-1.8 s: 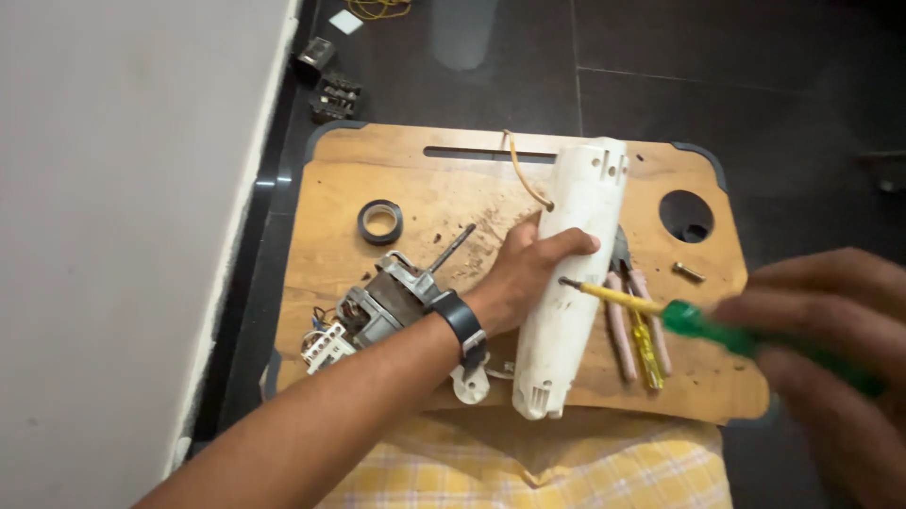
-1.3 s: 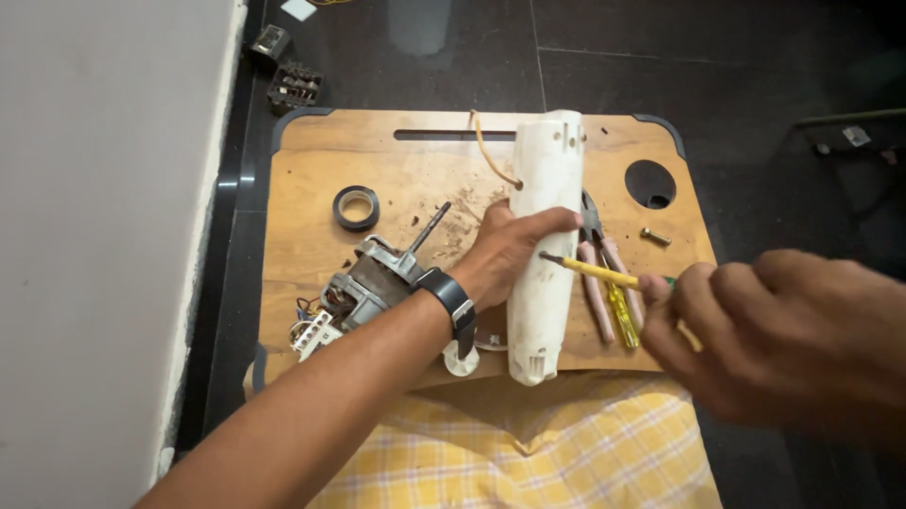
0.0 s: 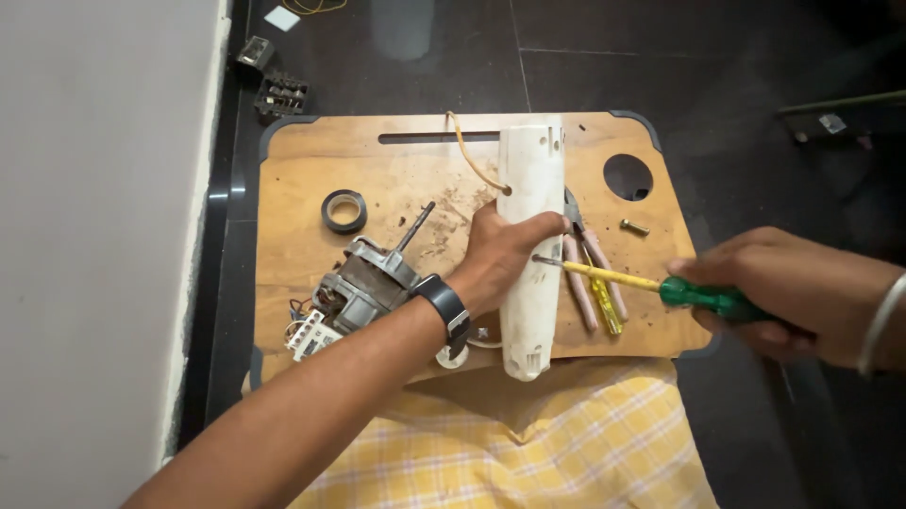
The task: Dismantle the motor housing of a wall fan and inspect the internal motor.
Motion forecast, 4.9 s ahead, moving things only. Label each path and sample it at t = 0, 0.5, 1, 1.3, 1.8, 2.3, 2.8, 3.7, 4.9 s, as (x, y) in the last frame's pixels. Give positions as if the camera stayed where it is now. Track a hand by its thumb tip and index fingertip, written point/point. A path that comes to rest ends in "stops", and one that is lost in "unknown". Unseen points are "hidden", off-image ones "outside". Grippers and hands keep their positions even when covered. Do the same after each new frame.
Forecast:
green-handled screwdriver with yellow shaft: (660, 288) (652, 289) (660, 279) (663, 301) (681, 385) (627, 343) (604, 307) (639, 293) (641, 283)
right hand: (681, 258)/(700, 301) (741, 353)/(678, 301) (705, 292)/(716, 307) (731, 283)/(722, 340) (801, 435)/(797, 421) (660, 408)/(657, 352) (639, 367)/(624, 307) (689, 290)/(695, 311) (658, 296)/(685, 291)

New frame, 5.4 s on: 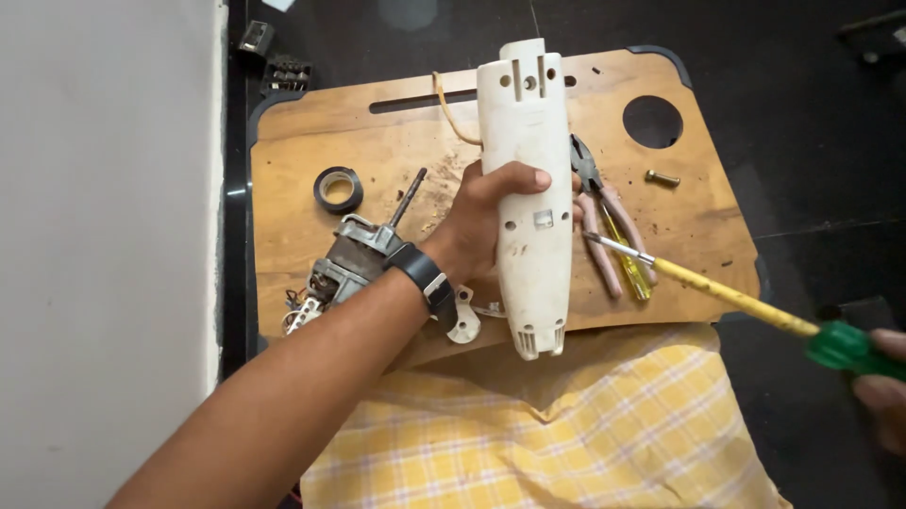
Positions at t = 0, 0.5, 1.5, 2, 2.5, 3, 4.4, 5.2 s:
green-handled screwdriver with yellow shaft: (686, 280) (707, 307) (647, 259) (662, 214) (669, 207) (665, 210) (625, 278) (672, 283)
left hand: (541, 181)/(572, 170) (552, 175)/(567, 167) (557, 170)/(558, 163) (551, 163)/(547, 167) (558, 159)/(549, 162) (555, 159)/(545, 157) (554, 173)/(564, 161) (564, 178)/(566, 164)

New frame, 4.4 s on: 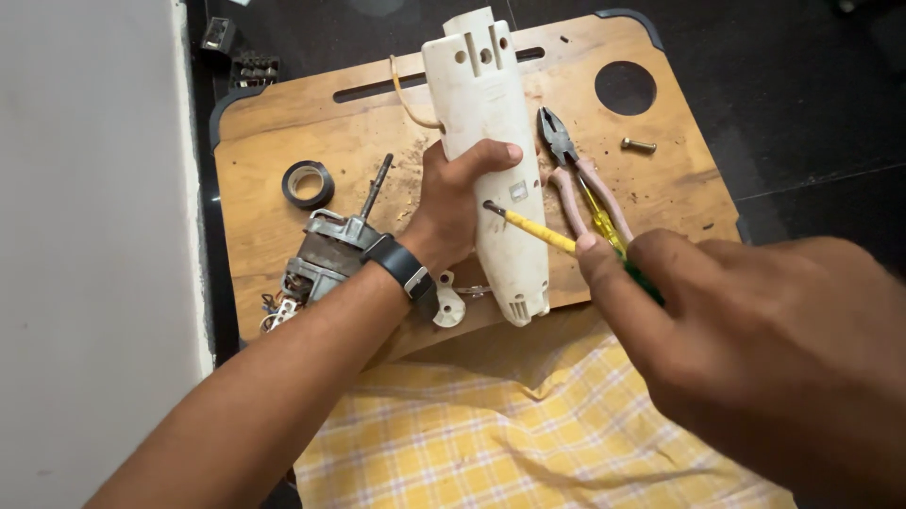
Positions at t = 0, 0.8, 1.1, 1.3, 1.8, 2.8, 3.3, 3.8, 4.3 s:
green-handled screwdriver with yellow shaft: (583, 250) (630, 253) (703, 297) (648, 290) (587, 250) (615, 188) (625, 209) (666, 220) (577, 137)
left hand: (508, 150)/(521, 138) (519, 154)/(523, 141) (516, 164)/(542, 147) (518, 159)/(541, 141) (522, 153)/(528, 142) (509, 128)/(503, 121) (514, 143)/(503, 134) (526, 139)/(523, 124) (423, 86)/(508, 92)
right hand: (651, 320)/(609, 249) (781, 290)/(762, 243) (772, 354)/(754, 307) (688, 335)/(666, 284) (643, 310)/(605, 247) (664, 205)/(665, 169) (657, 211)/(705, 226) (683, 242)/(707, 229) (516, 230)/(581, 148)

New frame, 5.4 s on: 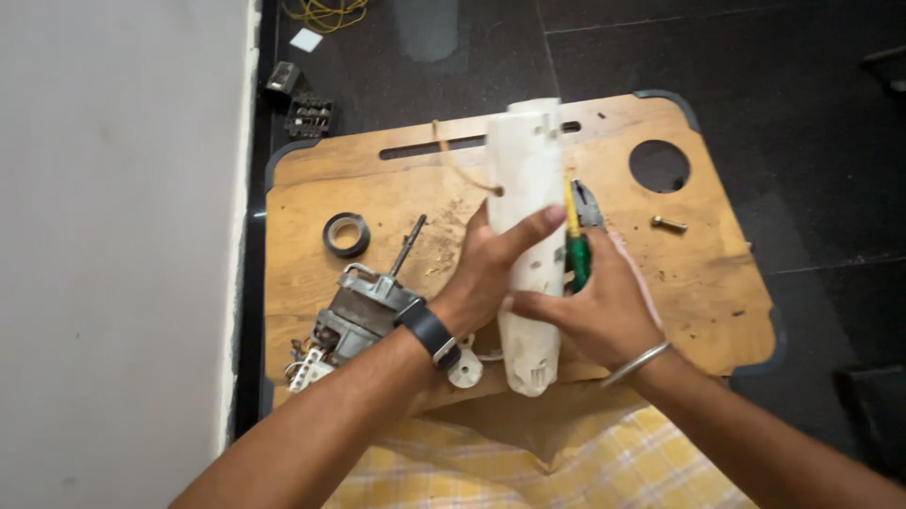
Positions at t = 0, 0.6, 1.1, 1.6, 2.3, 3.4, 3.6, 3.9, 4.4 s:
white plastic fan housing: (528, 247) (531, 276) (506, 260) (477, 248) (413, 217) (510, 258) (507, 267) (501, 270) (524, 256)
green-handled screwdriver with yellow shaft: (573, 226) (665, 166) (651, 263) stops
metal fan motor with shaft and white bracket: (361, 314) (361, 314) (353, 323) (402, 344) (371, 336) (377, 353) (362, 346) stops
left hand: (551, 213)/(549, 206) (528, 223)/(527, 200) (502, 188)/(507, 184) (425, 170)/(467, 171) (323, 136)/(401, 122) (446, 278)/(419, 222) (439, 429)/(458, 343) (439, 364)/(466, 326) (438, 383)/(452, 335)
right hand: (513, 310)/(559, 248) (674, 209)/(680, 184) (668, 259)/(669, 241) (712, 165)/(714, 163) (623, 224)/(625, 213) (500, 292)/(512, 256) (497, 294)/(513, 263) (503, 291)/(534, 246) (511, 272)/(524, 250)

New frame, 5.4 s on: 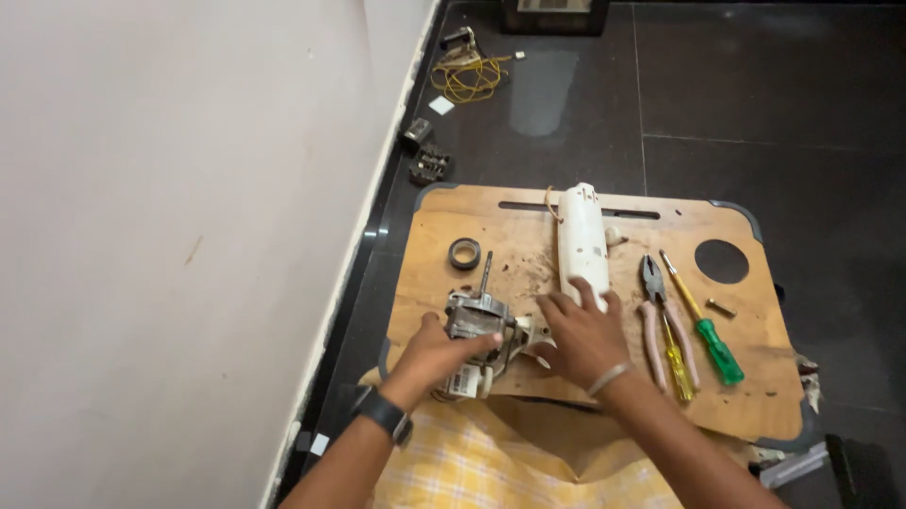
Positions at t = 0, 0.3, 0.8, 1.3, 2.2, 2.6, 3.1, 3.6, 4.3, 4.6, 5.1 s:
white plastic fan housing: (583, 254) (581, 254) (598, 212) (603, 212) (625, 207) stops
green-handled screwdriver with yellow shaft: (698, 314) (698, 314) (698, 314) (698, 314) (698, 314) (698, 314) (698, 314) (698, 314) (726, 331) (629, 414) (601, 380)
metal fan motor with shaft and white bracket: (477, 327) (480, 323) (500, 295) (514, 304) (521, 297) (516, 297) (524, 302) (523, 300) (527, 302) (521, 282) (534, 293)
left hand: (489, 342)/(428, 311) (501, 324)/(495, 328) (517, 292)/(513, 293) (526, 297)/(514, 295) (530, 285)/(515, 293) (528, 284)/(529, 290) (516, 271)/(523, 293) (521, 272)/(524, 293) (539, 285)/(482, 278) (626, 336)/(602, 316) (498, 359)/(542, 275)
right hand: (534, 343)/(540, 293) (550, 338)/(537, 312) (602, 294)/(595, 277) (577, 254)/(632, 222) (723, 297)/(723, 293) (692, 336)/(710, 317) (680, 379)/(688, 369) (663, 370)/(670, 367) (722, 358)/(728, 360) (641, 440)/(634, 438) (602, 393)/(599, 410)

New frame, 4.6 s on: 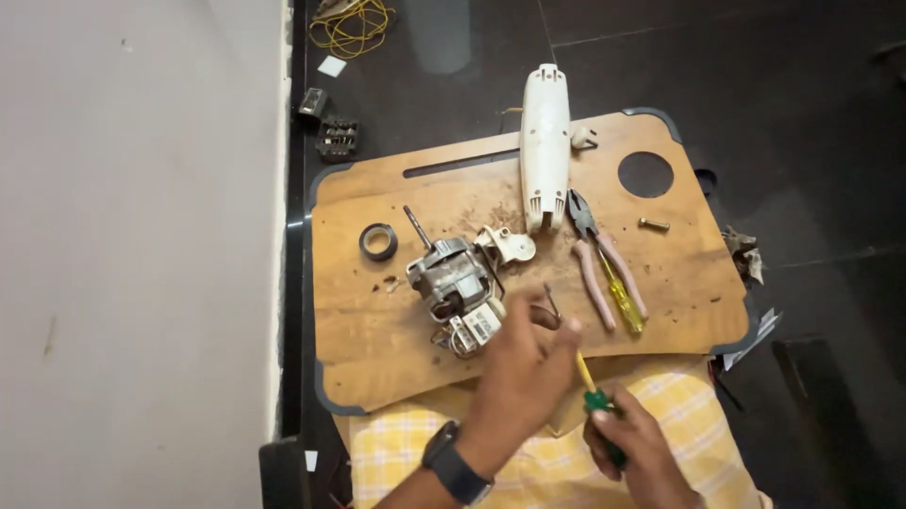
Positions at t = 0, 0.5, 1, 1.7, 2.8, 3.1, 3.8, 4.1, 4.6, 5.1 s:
green-handled screwdriver with yellow shaft: (590, 386) (558, 356) (561, 373) (559, 371) (591, 305) (592, 298) (590, 310) (588, 305) (552, 293) (600, 310)
metal fan motor with shaft and white bracket: (450, 279) (469, 285) (473, 289) (472, 289) (468, 286) (470, 285) (470, 284) (467, 290) stops
left hand: (568, 322)/(543, 300) (445, 359)/(476, 262) (453, 350)/(482, 272) (481, 312)/(494, 270) (494, 302)/(490, 259) (496, 300)/(490, 260) (497, 300)/(491, 261) (495, 293)/(489, 258) (603, 331)/(608, 310) (601, 309)/(612, 300)
right hand: (604, 412)/(598, 409) (560, 371)/(560, 386) (563, 390)/(564, 394) (559, 390)/(560, 391) (603, 315)/(613, 333) (596, 298)/(610, 334) (611, 322)/(605, 301) (608, 325)/(608, 310) (612, 326)/(619, 319) (660, 301)/(645, 319)

